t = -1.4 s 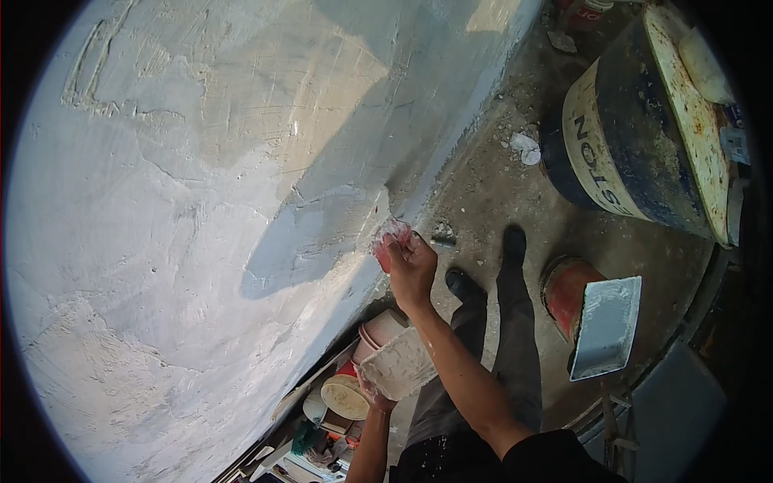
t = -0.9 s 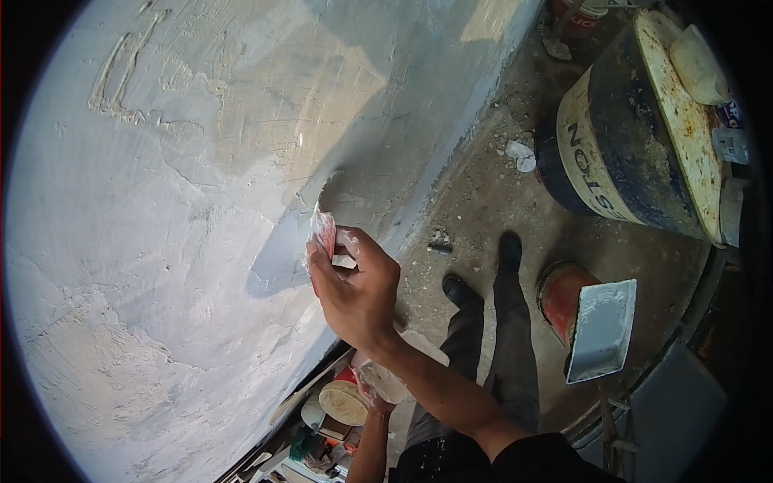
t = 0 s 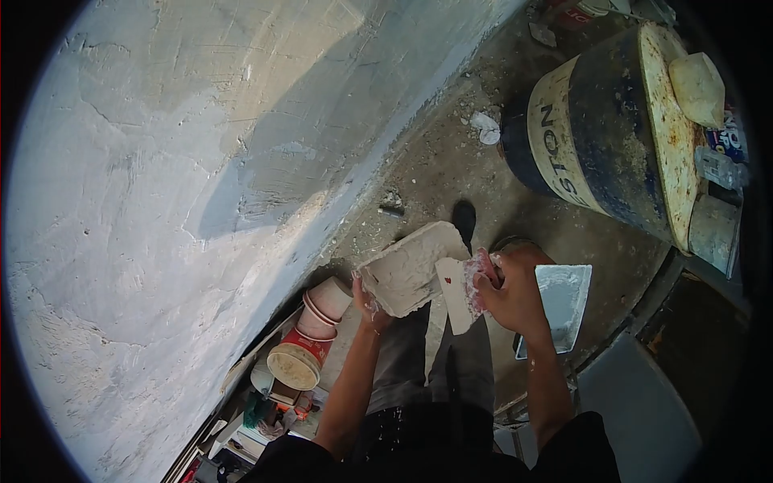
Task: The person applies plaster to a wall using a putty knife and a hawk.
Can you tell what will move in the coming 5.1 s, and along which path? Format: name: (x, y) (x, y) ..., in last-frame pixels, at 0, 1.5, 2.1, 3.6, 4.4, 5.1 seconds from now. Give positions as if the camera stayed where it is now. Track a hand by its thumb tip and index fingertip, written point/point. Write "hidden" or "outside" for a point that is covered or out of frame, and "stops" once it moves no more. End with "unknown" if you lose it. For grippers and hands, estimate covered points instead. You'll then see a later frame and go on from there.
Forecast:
red-handled putty knife: (465, 290) (478, 254) (469, 245) (502, 250) (467, 276) (456, 276)
plaster-filled rectangular tray (hawk): (409, 269) (438, 267) (441, 267) (445, 255) stops
left hand: (352, 272)/(385, 250) (383, 259)/(422, 242) (385, 264)/(419, 243) (386, 263)/(420, 236) (395, 261)/(424, 233) (390, 267)/(422, 237)
right hand: (480, 277)/(489, 276) (482, 268)/(466, 262) (487, 258)/(472, 246) (513, 248)/(511, 235) (472, 271)/(475, 257) (469, 261)/(467, 252)

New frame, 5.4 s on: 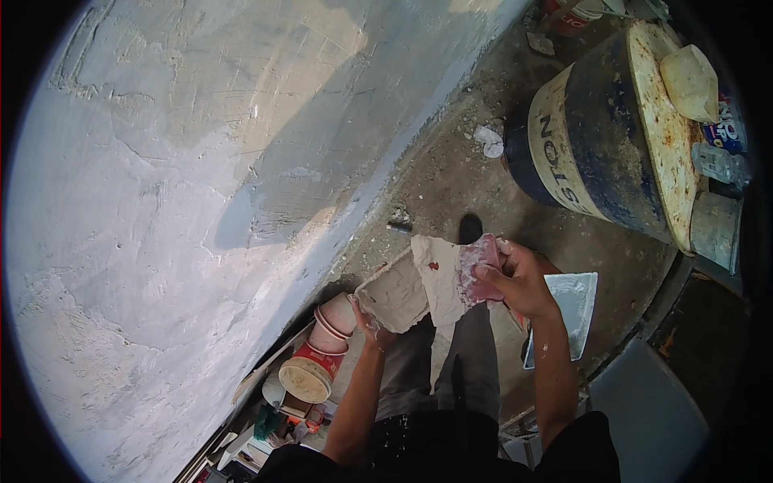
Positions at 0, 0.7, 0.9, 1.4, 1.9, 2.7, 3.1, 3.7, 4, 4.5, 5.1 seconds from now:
red-handled putty knife: (457, 273) (354, 212) (343, 219) (386, 222) (376, 199) (377, 172) (380, 177) (328, 202) (382, 196) (374, 192) (353, 194)
plaster-filled rectangular tray (hawk): (399, 291) (328, 345) (313, 352) (317, 351) (320, 350) (328, 347) (330, 347) (334, 350) (335, 355) (337, 352) (335, 359)
left hand: (350, 297)/(379, 274) (283, 353)/(306, 327) (271, 360)/(290, 334) (272, 358)/(292, 332) (277, 358)/(294, 333) (281, 356)/(300, 326) (281, 353)/(308, 325) (286, 356)/(311, 330) (287, 364)/(305, 339) (290, 359)/(314, 331) (284, 369)/(306, 343)
right hand: (478, 267)/(474, 255) (348, 217)/(352, 216) (338, 227)/(342, 219) (386, 220)/(387, 217) (376, 199)/(377, 195) (380, 174)/(379, 172) (379, 185)/(381, 185) (328, 220)/(330, 213) (389, 208)/(392, 202) (381, 198)/(382, 196) (357, 201)/(357, 197)

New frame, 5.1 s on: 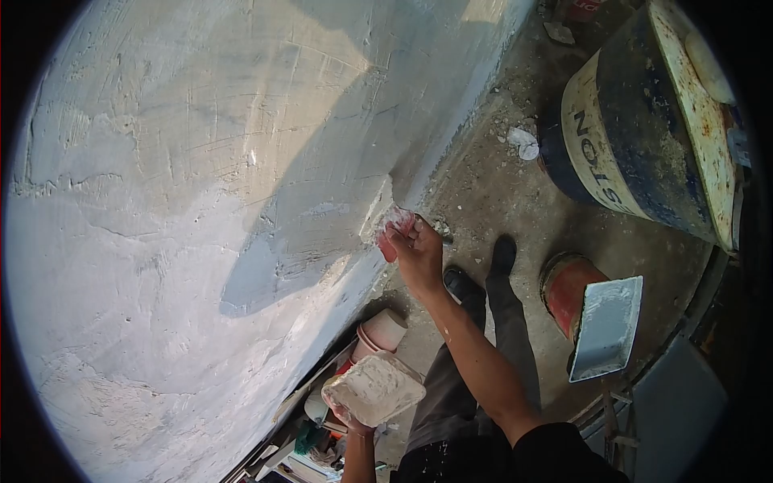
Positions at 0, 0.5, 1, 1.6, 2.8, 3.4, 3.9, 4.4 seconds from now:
red-handled putty knife: (386, 222) (339, 236) (324, 266) (401, 219) (307, 268) (421, 234) (432, 189) (410, 201)
plaster-filled rectangular tray (hawk): (376, 388) (370, 394) (368, 395) (369, 393) (364, 399) (368, 397) (381, 396) (386, 392)
left hand: (323, 399)/(346, 372) (322, 406)/(343, 373) (315, 398)/(346, 375) (314, 394)/(344, 371) (308, 405)/(338, 378) (314, 399)/(343, 378) (331, 392)/(363, 371) (335, 393)/(369, 370)
right hand: (391, 230)/(391, 225) (336, 248)/(339, 248) (346, 300)/(349, 280) (408, 227)/(409, 229) (321, 285)/(318, 277) (437, 244)/(436, 240) (436, 193)/(439, 197) (411, 212)/(414, 214)

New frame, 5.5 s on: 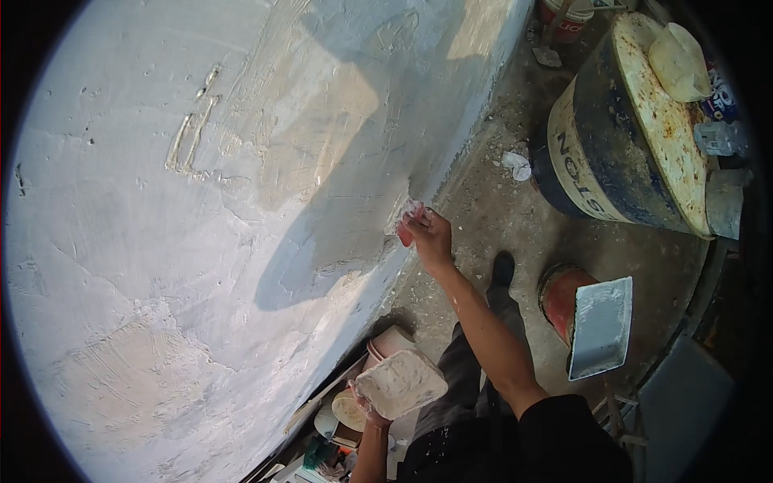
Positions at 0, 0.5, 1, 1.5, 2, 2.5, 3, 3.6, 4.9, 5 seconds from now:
red-handled putty knife: (406, 217) (297, 247) (524, 357) (526, 417) (565, 416) (535, 438) (603, 422) (585, 404) (543, 411) (535, 419)
plaster-filled rectangular tray (hawk): (400, 383) (388, 388) (412, 362) (510, 374) (549, 379) (564, 403) (556, 396) (560, 389) (536, 378) (525, 386)
left hand: (348, 386)/(377, 367) (338, 393)/(367, 374) (346, 367)/(387, 343) (442, 371)/(490, 347) (480, 382)/(525, 350) (502, 401)/(546, 363) (490, 411)/(534, 361) (499, 411)/(533, 359) (471, 404)/(501, 358) (467, 412)/(496, 368)
right hand: (407, 220)/(406, 214) (288, 275)/(298, 272) (552, 360)/(548, 343) (545, 418)/(529, 406) (584, 414)/(560, 411) (573, 436)/(550, 434) (615, 417)/(609, 403) (601, 395)/(596, 377) (557, 405)/(550, 390) (547, 413)/(538, 397)

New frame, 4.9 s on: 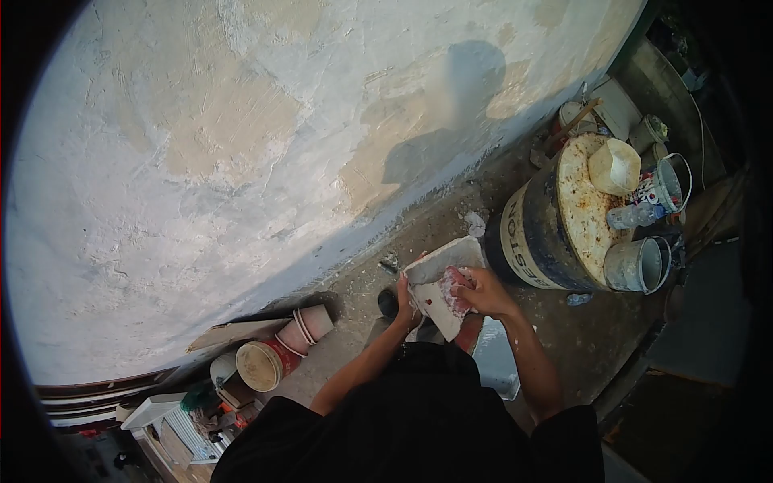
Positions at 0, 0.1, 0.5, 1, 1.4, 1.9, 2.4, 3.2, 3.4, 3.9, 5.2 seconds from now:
red-handled putty knife: (444, 298) (439, 299) (397, 283) (384, 238) (370, 226) (350, 229) (372, 228) (353, 209) (347, 206) (379, 237) (397, 264)
plaster-filled rectangular tray (hawk): (443, 273) (436, 274) (406, 268) (344, 270) (308, 284) (308, 279) (306, 287) (300, 288) (296, 291) (306, 287) (374, 278)
left hand: (401, 270)/(425, 255) (396, 275)/(421, 258) (361, 269)/(389, 256) (303, 264)/(327, 260) (275, 273)/(298, 268) (281, 266)/(300, 262) (276, 273)/(293, 268) (272, 272)/(291, 269) (267, 277)/(287, 274) (277, 272)/(300, 270) (342, 263)/(368, 266)
right hand: (454, 292)/(451, 284) (447, 290)/(443, 283) (409, 275)/(407, 270) (394, 240)/(398, 233) (365, 231)/(370, 229) (347, 239)/(350, 233) (372, 233)/(371, 234) (349, 210)/(350, 213) (342, 208)/(343, 210) (377, 238)/(377, 239) (403, 268)/(405, 261)

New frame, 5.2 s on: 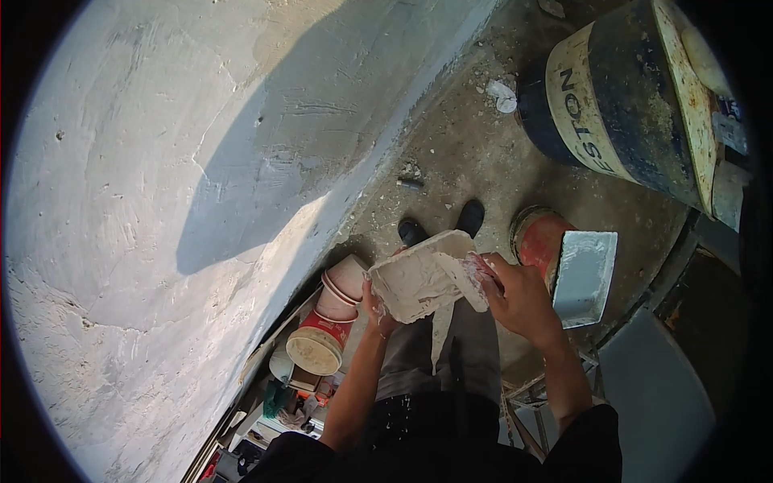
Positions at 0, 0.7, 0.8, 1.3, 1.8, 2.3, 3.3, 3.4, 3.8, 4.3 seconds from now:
red-handled putty knife: (470, 277) (499, 255) (497, 258) (500, 262) (494, 257) (487, 253) (511, 240) (509, 237) (506, 239) (483, 249)
plaster-filled rectangular tray (hawk): (422, 277) (430, 265) (430, 265) (430, 259) (431, 253) (445, 254) (450, 258) stops
left hand: (360, 275)/(404, 253) (363, 270)/(406, 243) (363, 271)/(404, 242) (367, 269)/(409, 238) (367, 262)/(406, 232) (379, 268)/(419, 231) (384, 249)/(431, 228) (384, 248)/(429, 227) (386, 249)/(428, 226) (394, 246)/(437, 224)
right hand: (484, 282)/(483, 263) (517, 259)/(515, 237) (515, 262)/(517, 239) (520, 254)/(523, 238) (515, 245)/(516, 242) (511, 247)/(511, 242) (528, 229)/(528, 215) (526, 226)/(526, 211) (523, 227)/(525, 215) (502, 237)/(500, 217)

